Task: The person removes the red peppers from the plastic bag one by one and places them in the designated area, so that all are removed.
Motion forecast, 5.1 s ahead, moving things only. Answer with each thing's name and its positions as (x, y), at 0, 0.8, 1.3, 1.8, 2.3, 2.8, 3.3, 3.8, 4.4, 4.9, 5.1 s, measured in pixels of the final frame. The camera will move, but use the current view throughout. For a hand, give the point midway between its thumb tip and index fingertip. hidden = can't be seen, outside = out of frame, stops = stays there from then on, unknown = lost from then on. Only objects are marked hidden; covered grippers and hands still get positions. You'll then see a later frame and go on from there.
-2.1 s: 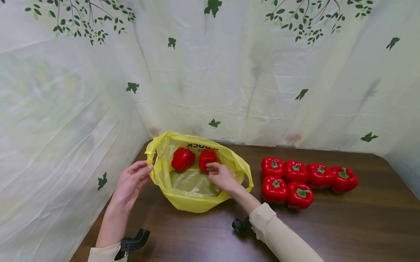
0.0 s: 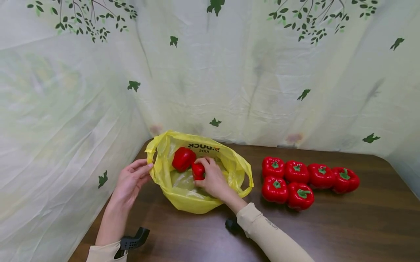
red bell pepper: (199, 170) (198, 172) (205, 170) (215, 171) (234, 170) (261, 168) (295, 175) (335, 184) (340, 202) (333, 201) (332, 199)
right hand: (188, 172) (191, 172) (198, 171) (209, 172) (227, 169) (256, 166) (289, 173) (329, 182) (334, 197) (329, 197) (328, 196)

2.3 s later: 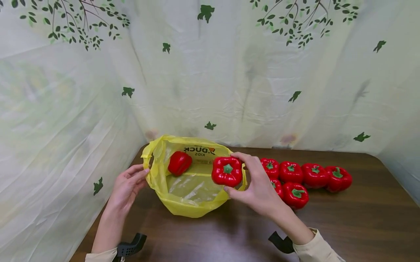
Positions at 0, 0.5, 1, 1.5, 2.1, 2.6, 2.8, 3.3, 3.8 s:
red bell pepper: (227, 171) (253, 168) (286, 174) (324, 181) (332, 200) (325, 199) stops
right hand: (221, 171) (249, 167) (282, 172) (321, 180) (327, 196) (322, 195) (322, 195) (322, 195) (331, 189)

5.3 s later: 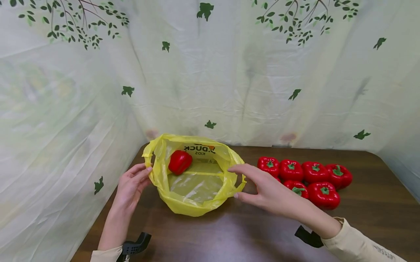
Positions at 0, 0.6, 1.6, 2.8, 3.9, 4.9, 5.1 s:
red bell pepper: (180, 162) (180, 162) (177, 161) (175, 164) (181, 164) (213, 170) (224, 170)
right hand: (225, 184) (195, 169) (171, 158) (168, 165) (175, 166) (209, 163) (219, 167)

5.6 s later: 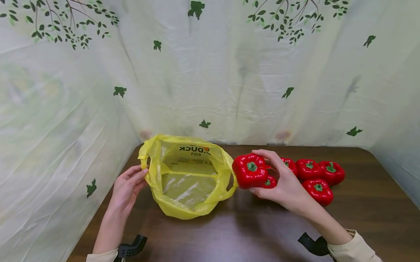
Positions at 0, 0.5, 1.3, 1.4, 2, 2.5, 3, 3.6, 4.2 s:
red bell pepper: (250, 171) (293, 169) (353, 178) (356, 180) (349, 194) (345, 193) stops
left hand: (142, 167) (142, 168) (143, 168) (143, 168) (143, 168) (143, 168) (144, 168) (142, 167) (134, 158)
right hand: (246, 170) (290, 169) (348, 179) (350, 181) (342, 194) (337, 193) (340, 194) (347, 185) (313, 174)

